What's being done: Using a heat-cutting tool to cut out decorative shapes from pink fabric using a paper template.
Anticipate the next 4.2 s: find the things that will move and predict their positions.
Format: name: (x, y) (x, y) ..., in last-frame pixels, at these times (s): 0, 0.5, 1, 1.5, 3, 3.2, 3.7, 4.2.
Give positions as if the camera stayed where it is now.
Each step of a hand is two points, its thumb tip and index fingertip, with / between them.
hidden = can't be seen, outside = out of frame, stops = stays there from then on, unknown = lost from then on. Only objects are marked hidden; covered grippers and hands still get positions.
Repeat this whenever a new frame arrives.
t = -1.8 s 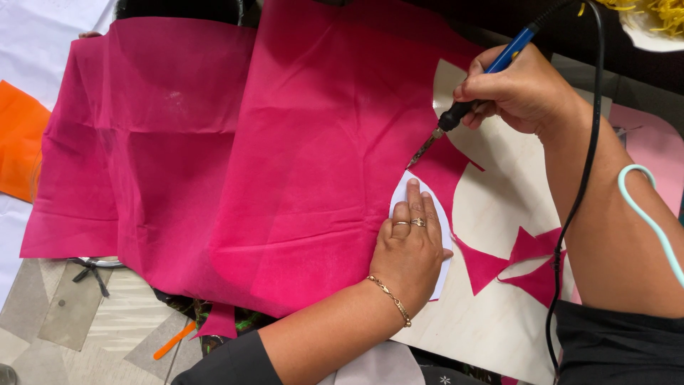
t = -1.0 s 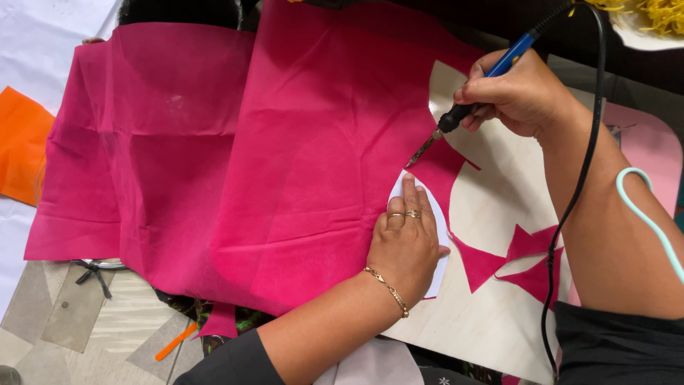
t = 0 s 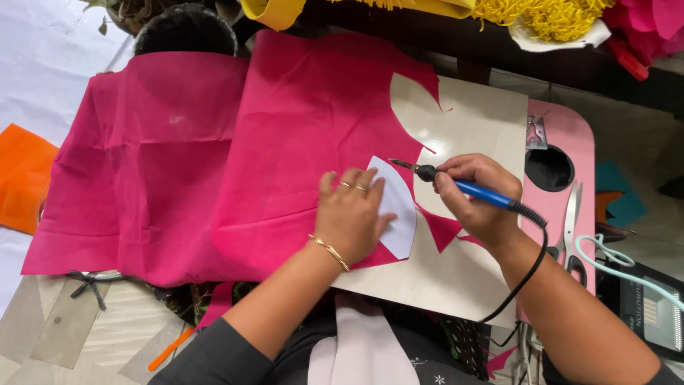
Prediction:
blue and black soldering iron: (457, 185) (444, 129) (435, 121) (429, 125) (428, 119) stops
left hand: (392, 218)/(379, 181) (422, 237)/(389, 189) (420, 236)/(389, 189) (420, 235)/(388, 188) (424, 231)/(387, 183) (423, 235)/(388, 186) stops
right hand: (437, 171)/(446, 177) (430, 123)/(440, 132) (421, 120)/(429, 124) (412, 125)/(422, 127) (408, 122)/(418, 126) (410, 122)/(420, 126) (404, 124)/(414, 126) (409, 119)/(418, 121)

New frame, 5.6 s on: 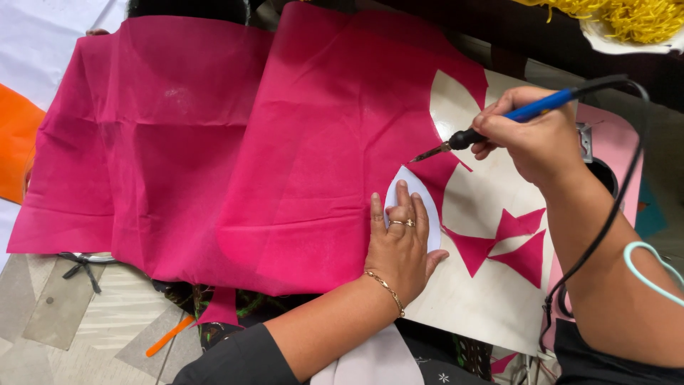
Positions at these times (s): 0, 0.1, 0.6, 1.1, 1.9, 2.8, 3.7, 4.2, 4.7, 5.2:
blue and black soldering iron: (494, 125) (504, 135) (500, 147) (499, 146) (499, 153) (576, 235) (621, 210) (595, 170) (588, 170) (588, 170)
white petal-shaped paper template: (429, 216) (429, 217) (430, 217) (431, 218) (431, 220) (415, 230) (413, 226) (408, 224) (412, 224) (407, 218)
left hand: (446, 252)/(417, 195) (446, 252)/(417, 195) (448, 232)/(415, 186) (450, 230)/(415, 182) (454, 232)/(415, 184) (374, 187)/(393, 190) (380, 209)/(397, 190) (377, 213)/(393, 186) (379, 211)/(398, 184) (381, 204)/(377, 167)
right hand: (473, 121)/(492, 130) (479, 127)/(495, 138) (478, 139)/(487, 150) (478, 139)/(489, 149) (477, 145)/(484, 155) (552, 212)/(562, 226) (639, 208)/(614, 201) (611, 167)/(591, 171) (545, 203)/(533, 192) (404, 249)/(405, 222)

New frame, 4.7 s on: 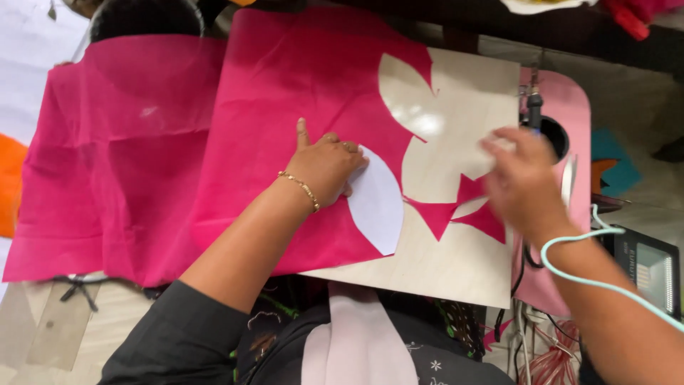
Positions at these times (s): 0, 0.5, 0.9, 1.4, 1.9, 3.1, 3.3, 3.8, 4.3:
white petal-shaped paper template: (376, 200) (366, 192) (365, 195) (365, 197) (365, 206) (339, 210) (331, 211) (371, 234) (376, 228)
pink fabric petal: hidden hidden hidden hidden hidden (376, 228) (399, 254) (411, 228) (417, 215)
left hand: (343, 192)/(358, 164) (337, 181)/(331, 148) (322, 187)/(321, 152) (325, 178)/(330, 146) (360, 138)/(374, 114) (355, 214)/(344, 197) (386, 212)/(371, 199) (351, 190)/(364, 204) (356, 215)/(357, 242)
right hand: (491, 160)/(479, 151) (367, 221)/(365, 196) (369, 222)/(367, 199) (370, 225)/(369, 199) (372, 239)/(368, 219) (445, 229)/(446, 208) (436, 245)/(459, 198) (438, 211)/(456, 174) (394, 243)/(402, 195)

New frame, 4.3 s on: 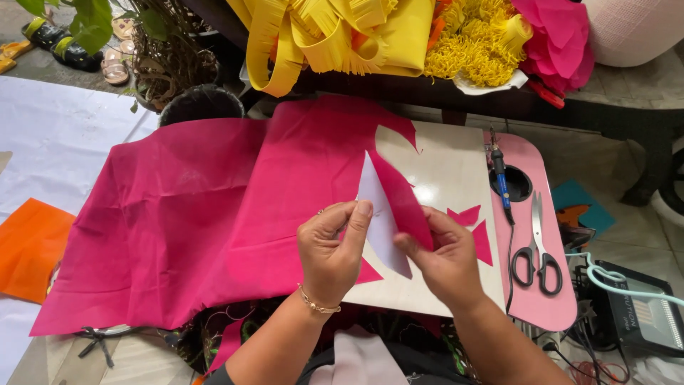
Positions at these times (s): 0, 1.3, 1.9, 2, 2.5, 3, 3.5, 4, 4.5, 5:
white petal-shaped paper template: (381, 216) (332, 245) (342, 219) (355, 222) (471, 215) (470, 223) (383, 202) (379, 208) (379, 211) (384, 211)
large pink fabric sheet: (237, 214) (237, 214) (237, 214) (237, 214) (246, 224) (244, 230) (246, 226) stops
pink fabric petal: (406, 203) (561, 5) (548, 17) hidden hidden hidden hidden hidden hidden hidden
left hand: (367, 206)/(368, 229) (315, 237)/(320, 245) (319, 200)/(328, 204) (319, 199)/(333, 192) (360, 301)/(355, 261) (363, 243)/(361, 211) (367, 245)/(361, 209) (367, 243)/(370, 220) (368, 244)/(369, 221) (383, 224)/(384, 196)
right hand: (395, 239)/(398, 206) outside (354, 226)/(362, 188) (367, 233)/(379, 190) (484, 237)/(491, 212) (481, 242)/(492, 222) (398, 208)/(396, 188) (403, 218)/(398, 202) (408, 259)/(410, 249) (409, 258)/(411, 248)

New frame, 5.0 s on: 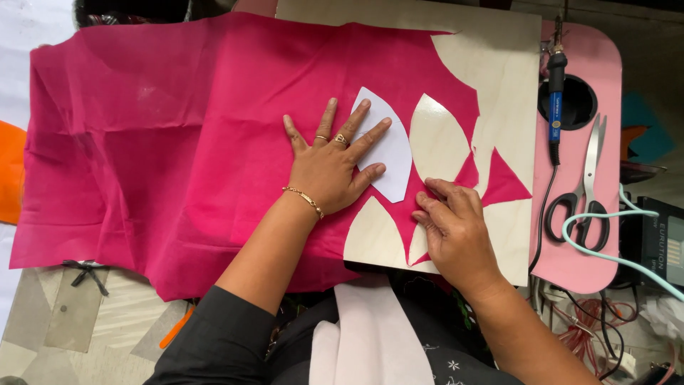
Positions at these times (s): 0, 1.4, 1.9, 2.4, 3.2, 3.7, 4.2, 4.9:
left hand: (382, 165)/(388, 124) (384, 175)/(386, 130) (386, 176)/(386, 132) (385, 179)/(385, 135) stops
right hand: (414, 211)/(418, 197) (414, 208)/(418, 195) (414, 210)/(418, 195) (405, 223)/(402, 196) (399, 224)/(403, 204) (401, 225)/(414, 195) (400, 224)/(419, 191) (400, 225)/(404, 203)

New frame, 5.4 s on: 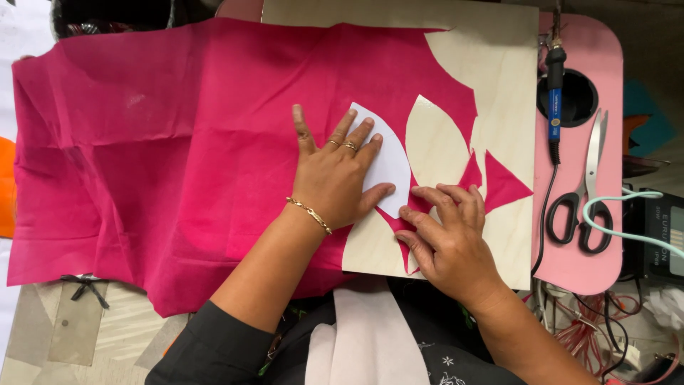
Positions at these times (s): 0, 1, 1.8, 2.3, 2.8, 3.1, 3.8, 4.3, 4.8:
blue and black soldering iron: (555, 88) (555, 88) (553, 87) (570, 122) (521, 165) (500, 155) (452, 131) (442, 121) (436, 119)
left hand: (393, 186)/(379, 138) (395, 190)/(395, 140) (395, 194)/(371, 127) (397, 193)/(372, 129) (397, 193)/(373, 128) (398, 193)/(373, 127) (399, 196)/(360, 120) stops
right hand: (397, 232)/(403, 213) (471, 181)/(473, 168) (548, 114)/(560, 106) (578, 150)/(566, 138) (508, 216)/(515, 188) (508, 178)/(510, 151) (464, 148)/(452, 127) (459, 139)/(446, 121) (455, 136)/(441, 119)

